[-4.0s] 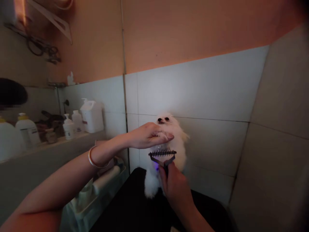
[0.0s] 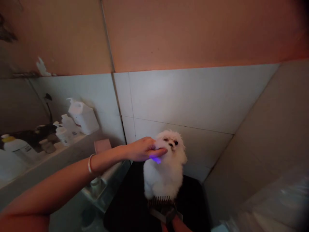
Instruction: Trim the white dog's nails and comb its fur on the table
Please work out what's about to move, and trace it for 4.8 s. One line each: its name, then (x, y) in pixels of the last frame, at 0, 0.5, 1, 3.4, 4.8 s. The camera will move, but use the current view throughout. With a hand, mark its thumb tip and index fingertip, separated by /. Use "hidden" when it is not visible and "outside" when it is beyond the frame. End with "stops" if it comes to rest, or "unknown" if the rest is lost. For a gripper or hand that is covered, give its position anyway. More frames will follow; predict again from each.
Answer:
small fluffy white dog: (165, 166) (173, 160) (172, 151) (176, 152) (180, 152)
grey dematting rake comb: hidden (169, 189) (170, 175) (174, 181) (176, 187)
left hand: (167, 154)/(153, 159) (172, 148)/(155, 151) (174, 139)/(158, 141) (171, 134)/(160, 139) (176, 136)/(163, 139)

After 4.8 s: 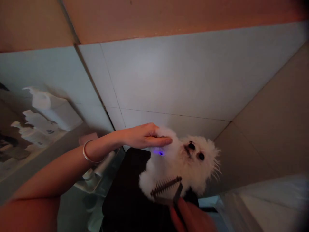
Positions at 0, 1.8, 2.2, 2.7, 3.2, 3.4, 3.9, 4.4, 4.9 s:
small fluffy white dog: (176, 166) (165, 155) (163, 150) (171, 151) (173, 151) (167, 153) (163, 160) (161, 153) (162, 150)
grey dematting rake comb: (170, 195) (162, 149) (168, 163) (162, 163) (164, 163) (161, 149) (161, 146) (162, 154) (164, 172)
left hand: (170, 142)/(153, 145) (163, 125)/(151, 132) (159, 123)/(148, 130) (161, 123)/(149, 130) (158, 124)/(147, 131) (158, 127)/(146, 132) (154, 125)/(143, 130) (150, 123)/(139, 130) (148, 120)/(138, 127)
right hand: (172, 197)/(172, 196) (169, 160)/(170, 159) (167, 164)/(168, 161) (166, 163)/(166, 161) (168, 168)/(168, 167) (166, 155)/(166, 155) (165, 151)/(167, 155) (164, 160)/(168, 164) (170, 180)/(173, 185)

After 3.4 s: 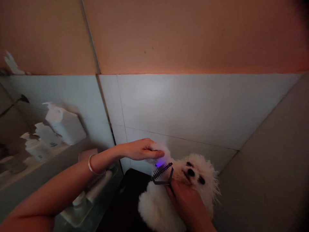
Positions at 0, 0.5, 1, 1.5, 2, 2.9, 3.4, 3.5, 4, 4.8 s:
small fluffy white dog: (174, 187) (169, 195) (167, 185) (167, 182) (170, 191) (170, 205) (166, 200) (166, 201) (170, 198) (165, 185)
grey dematting rake comb: (165, 178) (165, 173) (167, 185) (169, 208) (164, 199) (165, 202) (166, 204) (166, 202) (165, 220) (155, 190)
left hand: (164, 155)/(152, 159) (160, 152)/(149, 156) (156, 150)/(145, 155) (155, 146)/(144, 152) (157, 153)/(146, 157) (154, 162)/(144, 168) (151, 162)/(141, 167) (152, 163)/(142, 167) (154, 157)/(144, 161) (153, 153)/(142, 155)
right hand: (171, 186)/(170, 185) (170, 181)/(172, 185) (169, 194)/(173, 198) (176, 221)/(180, 228) (171, 204)/(174, 208) unknown

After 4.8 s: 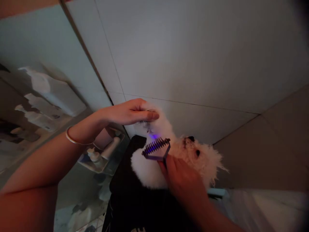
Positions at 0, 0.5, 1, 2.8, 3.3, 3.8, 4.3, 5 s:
small fluffy white dog: (171, 151) (158, 167) (163, 174) (241, 185) (233, 174) (226, 171) (224, 174) (222, 175)
grey dematting rake comb: (159, 153) (165, 147) (173, 164) (204, 189) (204, 184) (198, 184) (199, 186) (195, 171)
left hand: (157, 118)/(143, 121) (163, 121)/(149, 125) (177, 121)/(159, 125) (225, 153)/(202, 148) (219, 148)/(197, 144) (213, 150)/(192, 145) (210, 151)/(189, 145) (210, 144)/(189, 142)
right hand: (164, 161)/(168, 163) (168, 158)/(172, 158) (171, 181)/(173, 169) (198, 204)/(198, 200) (200, 196)/(198, 193) (196, 201)/(194, 199) (198, 201)/(194, 197) (195, 184)/(192, 185)

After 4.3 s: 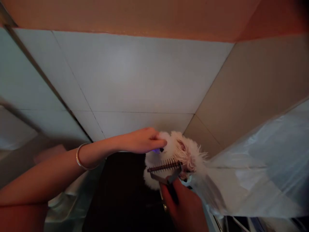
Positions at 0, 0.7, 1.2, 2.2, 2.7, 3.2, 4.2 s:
small fluffy white dog: (173, 157) (173, 158) (170, 161) (167, 161) (179, 165) (178, 157) (173, 159)
grey dematting rake comb: (166, 175) (162, 165) (157, 189) (165, 187) (163, 161) (164, 185) (157, 156)
left hand: (164, 144)/(151, 144) (163, 140)/(151, 142) (160, 137)/(149, 140) (160, 140)/(149, 144) (168, 141)/(157, 148) (169, 132)/(158, 137) (162, 131)/(151, 134)
right hand: (165, 186)/(165, 186) (162, 174)/(163, 178) (159, 202)/(159, 205) (162, 208)/(158, 213) (161, 171)/(162, 174) (165, 198)/(164, 200) (157, 165)/(157, 169)

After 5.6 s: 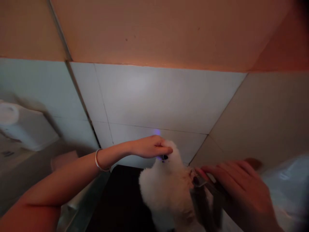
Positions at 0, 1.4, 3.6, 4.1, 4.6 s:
small fluffy white dog: (169, 190) (163, 199) (173, 180) (186, 198) (194, 200)
left hand: (171, 152)/(160, 157) (139, 156)/(130, 162) unknown

